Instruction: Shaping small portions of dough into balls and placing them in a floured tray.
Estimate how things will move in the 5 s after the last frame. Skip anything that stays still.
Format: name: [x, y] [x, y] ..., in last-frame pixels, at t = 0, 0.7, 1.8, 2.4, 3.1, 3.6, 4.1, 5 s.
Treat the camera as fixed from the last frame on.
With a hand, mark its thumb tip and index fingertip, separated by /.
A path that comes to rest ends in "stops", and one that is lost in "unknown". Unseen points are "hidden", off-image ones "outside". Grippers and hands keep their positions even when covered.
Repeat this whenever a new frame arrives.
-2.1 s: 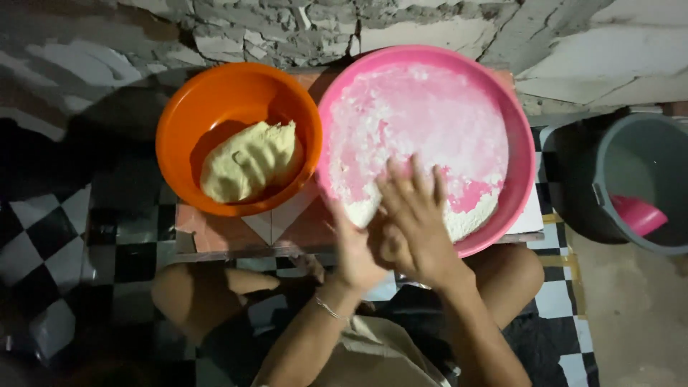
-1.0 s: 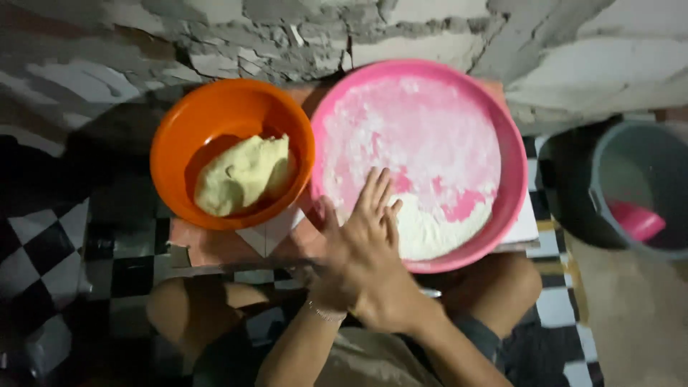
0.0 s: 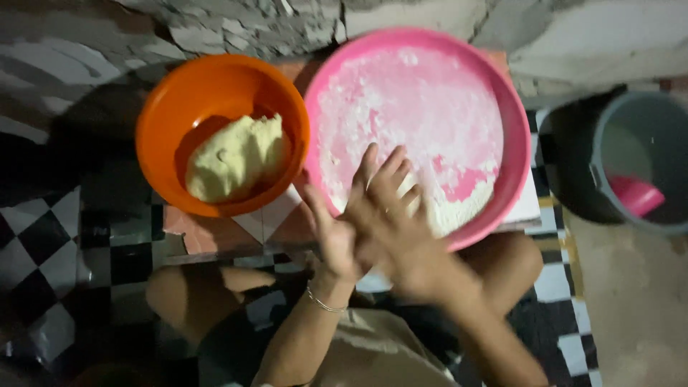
small dough ball: hidden [366, 224] hidden [341, 207] [324, 187] [329, 182] hidden hidden
left hand: [314, 198]/[384, 163] [331, 181]/[390, 162] [321, 223]/[390, 193] [353, 199]/[356, 193] [319, 170]/[358, 145] [325, 168]/[357, 142] [355, 172]/[387, 150] [306, 167]/[376, 132]
right hand: [359, 247]/[343, 192] [548, 248]/[504, 170] [356, 238]/[350, 182] [396, 226]/[395, 197] [378, 236]/[381, 195] [353, 253]/[347, 219] [331, 230]/[317, 186] [334, 239]/[318, 195]

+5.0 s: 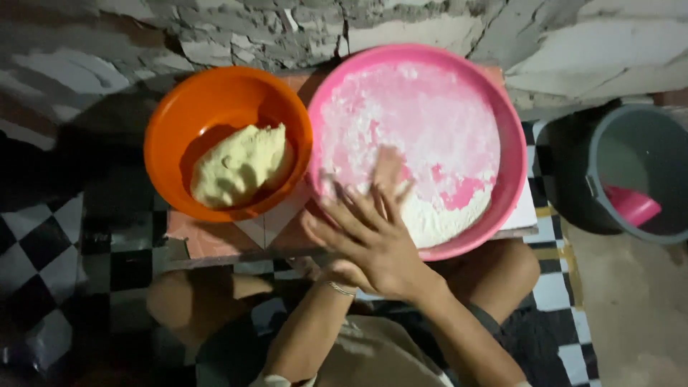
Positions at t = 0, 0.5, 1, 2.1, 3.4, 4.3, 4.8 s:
small dough ball: hidden hidden hidden [397, 219] [375, 222] [380, 228] [385, 227]
left hand: [310, 178]/[376, 145] [328, 201]/[388, 184] [328, 216]/[369, 164] [374, 218]/[395, 183] [372, 220]/[377, 213] [375, 221]/[377, 222] [387, 230]/[383, 230]
right hand: [336, 246]/[321, 203] [354, 248]/[333, 204] [334, 275]/[309, 235] [412, 205]/[416, 140] [388, 225]/[386, 235] [388, 218]/[391, 246] [386, 214]/[396, 246]

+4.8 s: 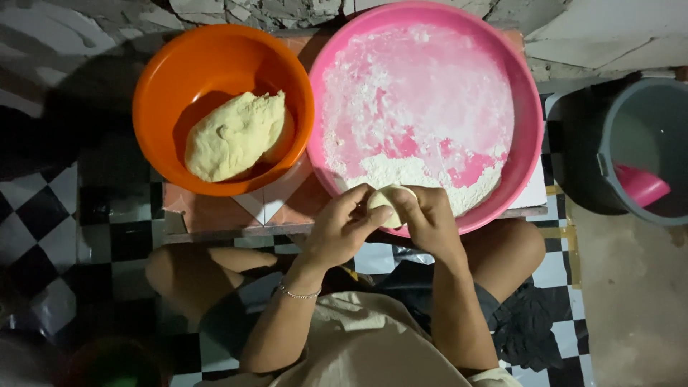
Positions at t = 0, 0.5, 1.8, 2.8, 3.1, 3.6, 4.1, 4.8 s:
small dough ball: [389, 205] [384, 212] [387, 207] [387, 206] [401, 207] [389, 215] [369, 195] [382, 200]
left hand: [392, 209]/[387, 209] [384, 200]/[386, 203] [373, 192]/[374, 184] [371, 196]/[361, 181] [408, 228]/[397, 190] [386, 227]/[380, 204] [362, 202]/[354, 189] [367, 198]/[374, 194]
right hand: [391, 192]/[400, 227] [398, 182]/[403, 226] [409, 174]/[404, 209] [410, 162]/[401, 195] [456, 163]/[417, 166] [439, 191]/[390, 201] [386, 204]/[386, 193] [375, 213]/[387, 184]

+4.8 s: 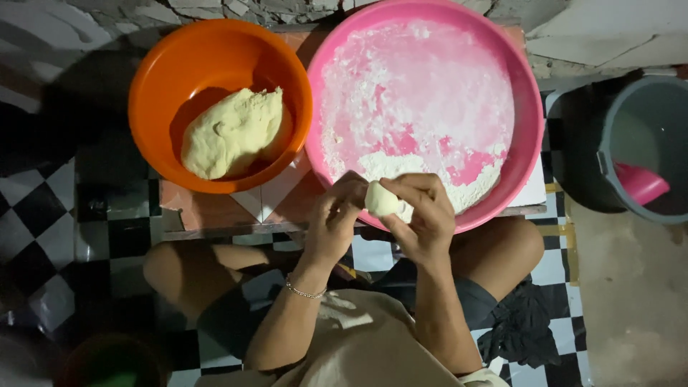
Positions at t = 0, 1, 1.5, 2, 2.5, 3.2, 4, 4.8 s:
small dough ball: [381, 199] [382, 187] [371, 184] [373, 187] [380, 187] [378, 190] [382, 191] [378, 182]
left hand: [366, 197]/[372, 193] [394, 208]/[376, 164] [377, 201]/[368, 169] [376, 195]/[369, 172] [374, 188]/[372, 169] [380, 193]/[378, 174] [390, 209]/[383, 172] [378, 189]/[369, 160]
right hand: [373, 212]/[386, 183] [380, 194]/[393, 176] [366, 202]/[381, 169] [364, 201]/[378, 169] [381, 198]/[381, 167] [380, 189]/[379, 181] [395, 184]/[390, 160] [382, 186]/[380, 171]

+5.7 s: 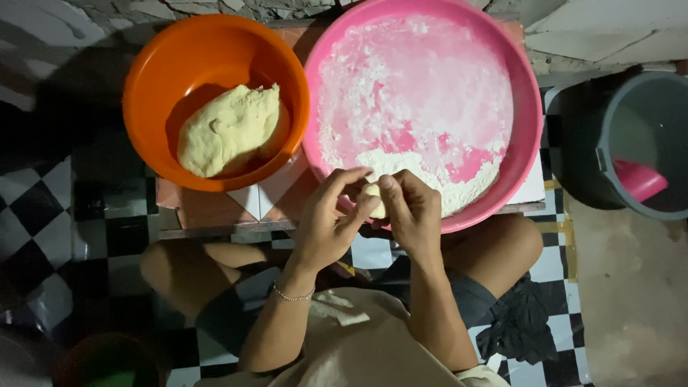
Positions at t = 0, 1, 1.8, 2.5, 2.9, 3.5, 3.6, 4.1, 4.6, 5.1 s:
small dough ball: [375, 200] [345, 171] [357, 178] [358, 181] [367, 191] [375, 189] [371, 190] [370, 188] [369, 188] [386, 192]
left hand: [377, 195]/[377, 180] [345, 170]/[336, 150] [348, 180]/[352, 161] [353, 182]/[355, 167] [365, 192]/[359, 174] [370, 196]/[367, 180] [368, 194]/[366, 177] [363, 193]/[360, 175] [367, 195]/[364, 179] [383, 204]/[380, 181]
right hand: [385, 178]/[379, 198] [373, 208]/[380, 192] [357, 211]/[358, 181] [366, 206]/[363, 190] [354, 203]/[363, 186] [370, 195]/[373, 201] [363, 196]/[367, 198] [363, 196]/[364, 192] [370, 196]/[369, 188] [378, 196]/[374, 191]

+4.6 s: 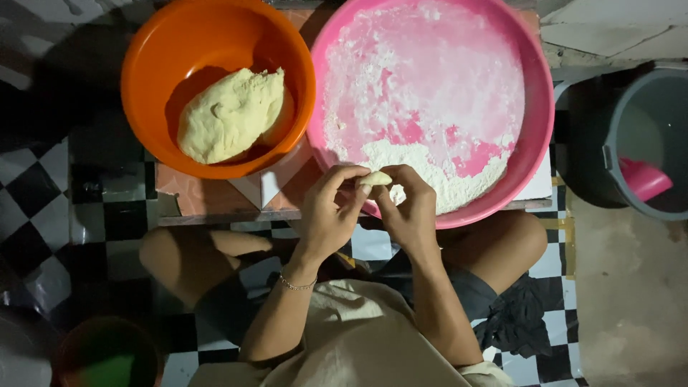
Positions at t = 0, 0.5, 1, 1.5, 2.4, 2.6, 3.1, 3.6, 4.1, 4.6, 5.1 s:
small dough ball: [374, 180] [391, 184] [385, 187] [377, 181] [373, 180] [376, 183] [371, 184] [372, 182] [372, 180] [374, 179] [370, 186]
left hand: [372, 187]/[369, 170] [389, 197]/[387, 173] [390, 203]/[395, 170] [373, 186]/[373, 163] [370, 188]/[366, 156] [368, 188]/[373, 176] [371, 192]/[369, 188] [373, 185]/[372, 183] [373, 184]/[368, 182] [371, 186]/[369, 179] [370, 189]/[368, 185]
right hand: [374, 188]/[373, 179] [382, 188]/[379, 183] [379, 194]/[379, 194] [374, 192]/[375, 191] [372, 187]/[370, 180] [373, 190]/[373, 183] [371, 192]/[370, 185] [371, 194]/[372, 193] [370, 187]/[375, 181] [373, 187]/[373, 186] [376, 195]/[375, 202]

